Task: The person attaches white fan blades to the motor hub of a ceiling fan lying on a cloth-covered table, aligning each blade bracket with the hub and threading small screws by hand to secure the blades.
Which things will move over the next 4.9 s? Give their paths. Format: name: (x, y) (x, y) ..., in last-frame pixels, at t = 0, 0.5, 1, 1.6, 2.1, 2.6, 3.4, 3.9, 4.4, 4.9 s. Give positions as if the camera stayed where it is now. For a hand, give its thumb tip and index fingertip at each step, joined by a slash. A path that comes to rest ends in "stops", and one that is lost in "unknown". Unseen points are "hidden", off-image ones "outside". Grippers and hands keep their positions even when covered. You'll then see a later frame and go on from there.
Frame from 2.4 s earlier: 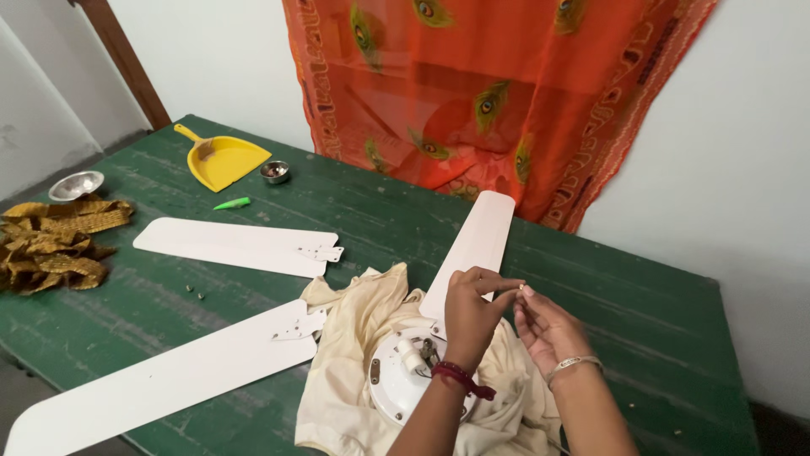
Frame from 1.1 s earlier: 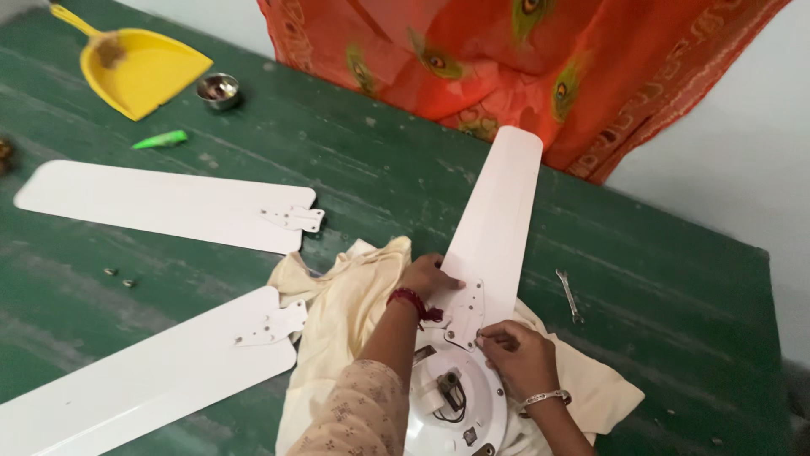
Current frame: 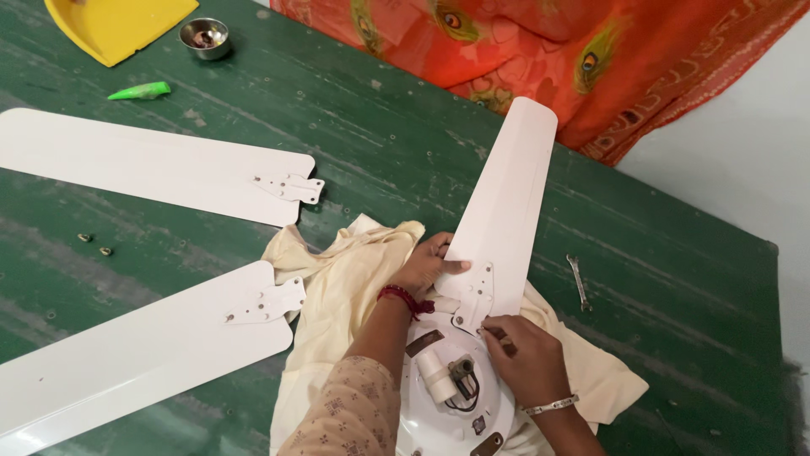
right hand: (486, 336)/(487, 324) (484, 335)/(485, 321) (481, 333)/(483, 320) (486, 332)/(487, 320) (481, 333)/(483, 319) (481, 330)/(482, 316) (477, 334)/(477, 325) (475, 333)/(475, 324) (471, 331)/(479, 325) (469, 328)/(481, 325)

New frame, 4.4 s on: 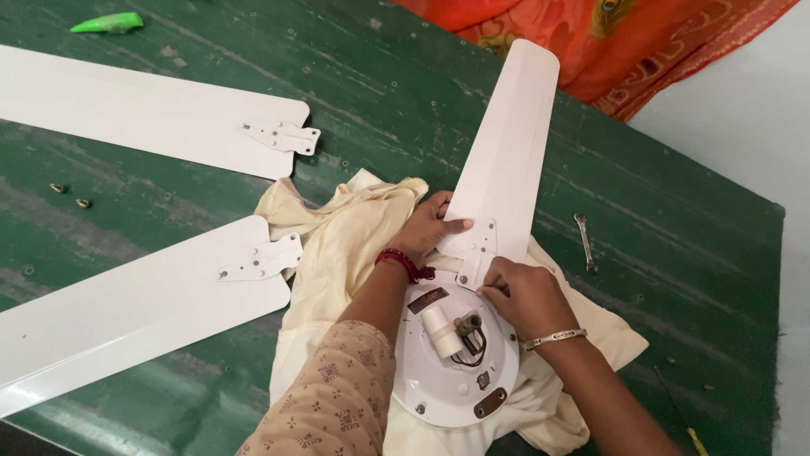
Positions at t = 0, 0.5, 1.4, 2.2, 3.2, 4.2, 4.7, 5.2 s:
right hand: (483, 293)/(490, 286) (481, 289)/(492, 287) (490, 291)/(487, 274) (484, 290)/(489, 288) (483, 295)/(482, 280) (471, 288)/(464, 272) (467, 282)/(469, 285) (480, 273)/(490, 270)

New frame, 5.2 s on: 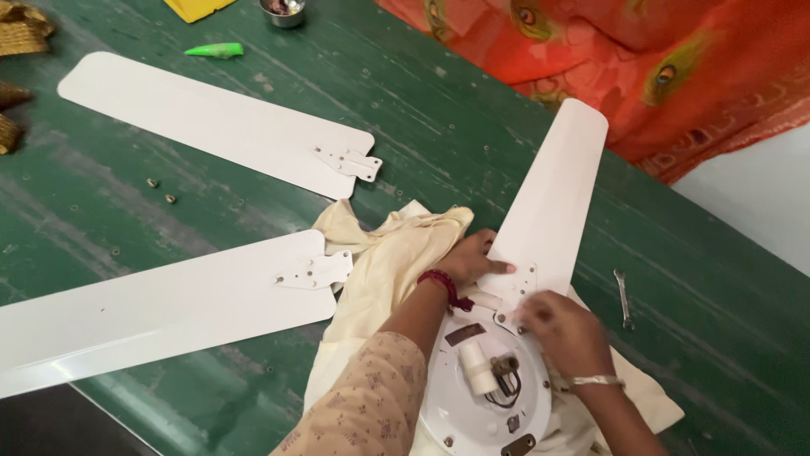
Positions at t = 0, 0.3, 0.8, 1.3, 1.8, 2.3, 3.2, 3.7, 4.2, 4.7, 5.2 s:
white fan blade: (548, 209) (545, 210) (542, 214) (541, 216) (540, 215) (545, 207) (546, 230) (549, 233) (542, 225) stops
left hand: (519, 270)/(509, 241) (511, 274)/(500, 247) (505, 279)/(478, 269) (470, 310)/(464, 286) (496, 296)/(470, 311) (484, 294)/(476, 305) (450, 298)/(458, 299) (450, 285)/(453, 291) (458, 272)/(458, 275) (467, 311)/(484, 304) (473, 322)/(472, 321)
right hand: (520, 315)/(530, 313) (544, 305)/(531, 336) (549, 282)/(545, 286) (543, 291)/(545, 285) (543, 291)/(543, 284) (543, 292)/(542, 281) (547, 302)/(543, 292) (544, 306)/(541, 299) (542, 301)/(542, 293) (538, 301)/(538, 293) (530, 300)/(531, 293)

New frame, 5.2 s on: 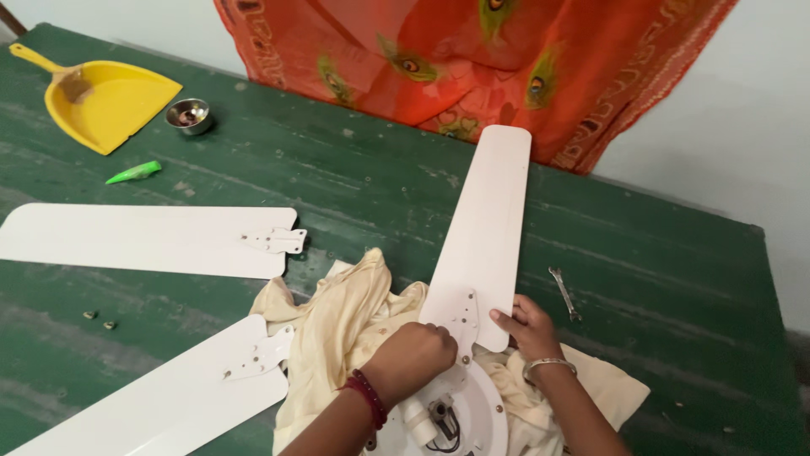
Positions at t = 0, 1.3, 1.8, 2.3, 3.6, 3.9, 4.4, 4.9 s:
small metal screw: hidden hidden (444, 348) (422, 333) (404, 312) (399, 314) (424, 291) (448, 285)
left hand: (434, 355)/(434, 354) (435, 355)/(444, 355) (431, 340)/(436, 327) (419, 330)/(422, 326) (406, 319)/(405, 314) (398, 320)/(400, 312) (409, 296)/(412, 282) (440, 291)/(437, 275)
right hand: (494, 314)/(495, 306) (490, 315)/(492, 305) (490, 315)/(492, 306) (493, 316)/(493, 307) (442, 331)/(435, 334) (432, 340)/(419, 350) (441, 291)/(437, 286) (460, 290)/(458, 281)

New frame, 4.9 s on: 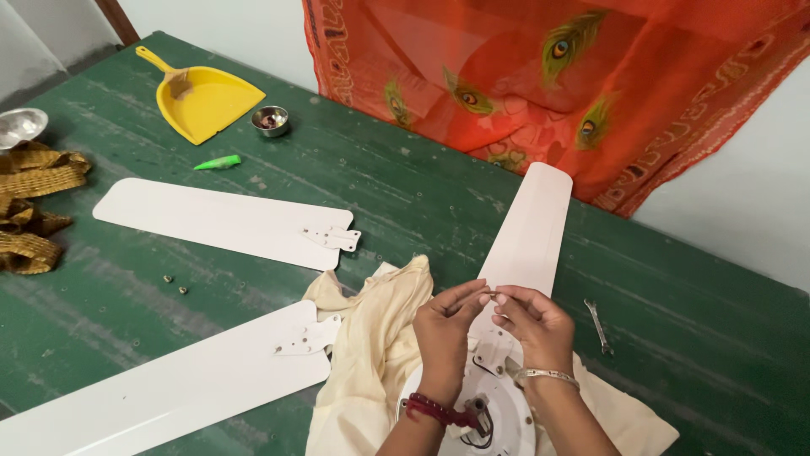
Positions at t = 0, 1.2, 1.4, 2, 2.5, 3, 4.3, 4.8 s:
white fan blade: (523, 255) (523, 255) (523, 255) (523, 255) (523, 255) (521, 254) (526, 236) (527, 242)
small metal screw: (491, 293) (489, 293) (495, 297) (507, 296) (491, 309) (488, 351) stops
left hand: (485, 296)/(482, 281) (480, 295)/(485, 280) (489, 294)/(493, 274) (504, 296)/(504, 270) (486, 306)/(488, 298) (490, 293)/(487, 298) (498, 300)/(505, 270) (503, 300)/(510, 274)
right hand: (501, 300)/(499, 291) (500, 300)/(496, 291) (508, 304)/(501, 297) (521, 300)/(510, 284) (510, 312)/(498, 307) (494, 358)/(494, 350) stops

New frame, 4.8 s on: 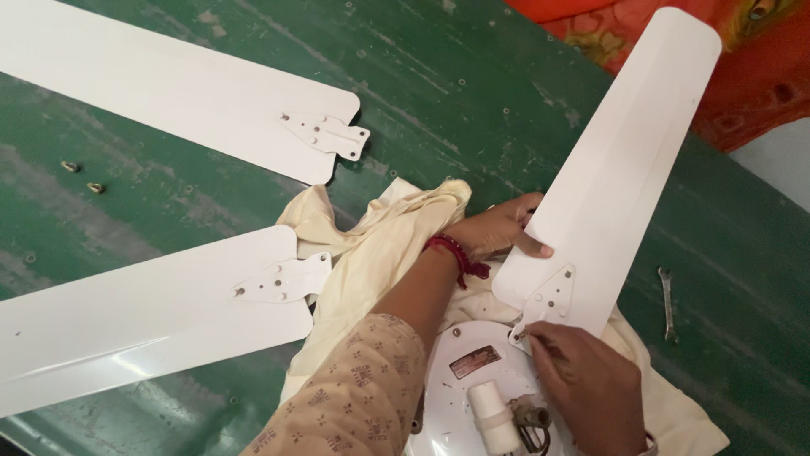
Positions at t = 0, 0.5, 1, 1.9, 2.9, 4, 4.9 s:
white fan blade: (610, 181) (611, 171) (597, 187) (585, 204) (585, 195) (585, 199) (576, 209)
small metal screw: (520, 334) (510, 330) (446, 397) (441, 399) (517, 341) (521, 341) (509, 334)
left hand: (549, 255)/(562, 217) (549, 254)/(564, 212) (541, 261)/(553, 218) (543, 260)/(554, 227) (543, 256)/(548, 221) (555, 251)/(547, 218) (501, 270)/(482, 283)
right hand: (532, 346)/(537, 330) (521, 346)/(520, 330) (465, 403)/(462, 386) (455, 399)/(457, 385) (531, 349)/(535, 334) (532, 353)/(532, 336) (575, 328)/(563, 289)

